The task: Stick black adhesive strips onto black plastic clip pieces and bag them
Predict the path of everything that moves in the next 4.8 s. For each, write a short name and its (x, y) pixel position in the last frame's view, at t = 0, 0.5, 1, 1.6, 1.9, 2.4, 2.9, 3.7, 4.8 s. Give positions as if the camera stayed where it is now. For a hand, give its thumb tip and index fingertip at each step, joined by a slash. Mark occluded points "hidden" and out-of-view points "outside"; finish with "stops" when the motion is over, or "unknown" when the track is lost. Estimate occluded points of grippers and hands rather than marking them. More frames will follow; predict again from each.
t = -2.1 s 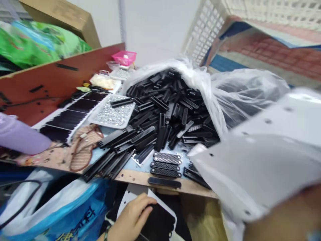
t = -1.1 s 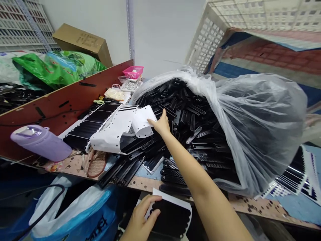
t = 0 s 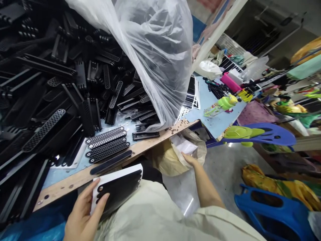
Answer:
small sheet of black adhesive strips: (118, 189) (118, 181) (106, 189) (106, 180) (102, 185) (103, 185) (107, 183) (104, 179) (103, 177)
black adhesive strip: hidden (119, 175) (113, 185) (120, 152) (108, 155) (107, 154) (110, 153) (111, 151) (113, 149)
black adhesive strip: hidden hidden hidden hidden hidden hidden hidden (102, 172) (111, 160)
left hand: (105, 193)/(96, 180) (111, 183)/(98, 168) (105, 193)/(101, 175) (85, 184)/(88, 187) (87, 170)/(90, 161) (90, 162)/(93, 160) (95, 159)/(99, 158) (94, 190)/(86, 171) (88, 183)/(90, 176)
right hand: (182, 151)/(185, 152) (123, 186)/(110, 186) (112, 183)/(103, 185) (112, 145)/(109, 143) (94, 161)/(91, 162) (93, 161)/(90, 164) (110, 151)/(109, 154) (123, 151)/(114, 148) (115, 155)/(107, 155)

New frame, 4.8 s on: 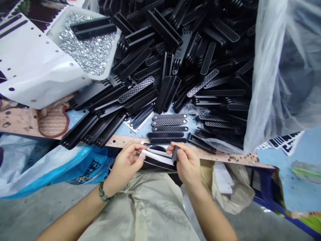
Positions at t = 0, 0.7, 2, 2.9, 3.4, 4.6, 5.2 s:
small sheet of black adhesive strips: (156, 159) (155, 160) (156, 162) (159, 165) (167, 156) (152, 160) (149, 162)
black adhesive strip: (175, 154) (164, 129) (168, 129) (172, 130) (168, 128) stops
black adhesive strip: hidden hidden hidden hidden (171, 150) (173, 120) (164, 124)
left hand: (145, 155)/(147, 150) (146, 138)/(153, 128) (145, 141)/(155, 130) (149, 140)/(161, 130) (150, 154)/(148, 131) (149, 136)/(150, 135) (150, 134)/(154, 121)
right hand: (177, 150)/(170, 144) (161, 132)/(159, 131) (178, 127)/(181, 128) (183, 128)/(192, 128) (170, 156)/(167, 149) (169, 124)/(168, 118) (157, 125)/(157, 121)

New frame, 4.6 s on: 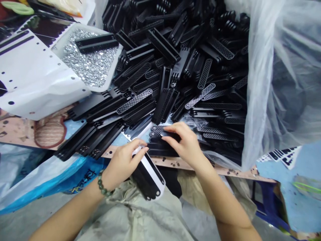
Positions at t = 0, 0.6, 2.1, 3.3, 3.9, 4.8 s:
small sheet of black adhesive strips: (147, 175) (145, 177) (147, 180) (152, 182) (145, 176) (145, 173)
black adhesive strip: (170, 135) (161, 137) (166, 134) stops
black adhesive strip: hidden hidden hidden (155, 175) (169, 129) (167, 127)
left hand: (145, 149)/(147, 147) (147, 147)/(151, 133) (145, 147)/(152, 134) (147, 177)/(150, 156) (148, 141)/(149, 135) (145, 141)/(154, 129)
right hand: (166, 138)/(165, 132) (155, 137)/(155, 133) (176, 131)/(180, 131) (158, 177)/(152, 172) (170, 131)/(167, 129) (173, 127)/(173, 126)

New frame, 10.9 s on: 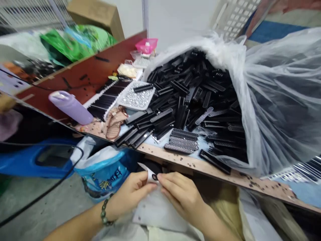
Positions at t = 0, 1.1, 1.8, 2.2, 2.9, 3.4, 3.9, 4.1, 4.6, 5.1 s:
white backing sheet with two black strips: (156, 204) (155, 169) (153, 165) (155, 164) (158, 164) (158, 164) (157, 162) (165, 161) (172, 175) (166, 160)
black adhesive strip: (155, 177) (192, 148) (173, 148) (174, 147) (176, 150) (176, 149) (179, 147) stops
black adhesive strip: hidden hidden hidden hidden hidden hidden hidden (169, 148) (177, 158) (183, 141)
left hand: (159, 186)/(160, 188) (161, 152)/(164, 145) (164, 147)/(168, 143) (167, 145)/(170, 144) (167, 147)/(169, 147) (168, 146)/(169, 147) (165, 144)/(164, 140) (166, 146)/(166, 142) (168, 159)/(169, 162) (162, 145)/(164, 143)
right hand: (165, 188)/(157, 180) (189, 141)/(188, 142) (173, 148)/(169, 145) (171, 147)/(169, 146) (186, 148)/(186, 149) (186, 148)/(187, 149) (182, 149)/(190, 145) (177, 152)/(179, 144) (180, 155)/(175, 154) (183, 142)/(181, 141)

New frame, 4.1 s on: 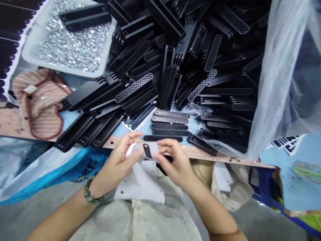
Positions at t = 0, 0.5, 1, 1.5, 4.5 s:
white backing sheet with two black strips: (140, 177) (151, 194) (142, 172) hidden hidden
black adhesive strip: (147, 151) (159, 163) (169, 133) (162, 133) (171, 134)
left hand: (141, 148)/(142, 137) (146, 164)/(148, 167) (136, 145)/(140, 139) (146, 144)/(153, 133) (132, 124)/(134, 122)
right hand: (158, 157)/(162, 142) (164, 158)/(157, 156) (168, 136)/(165, 133) (159, 134)/(157, 133) (205, 175)/(200, 171)

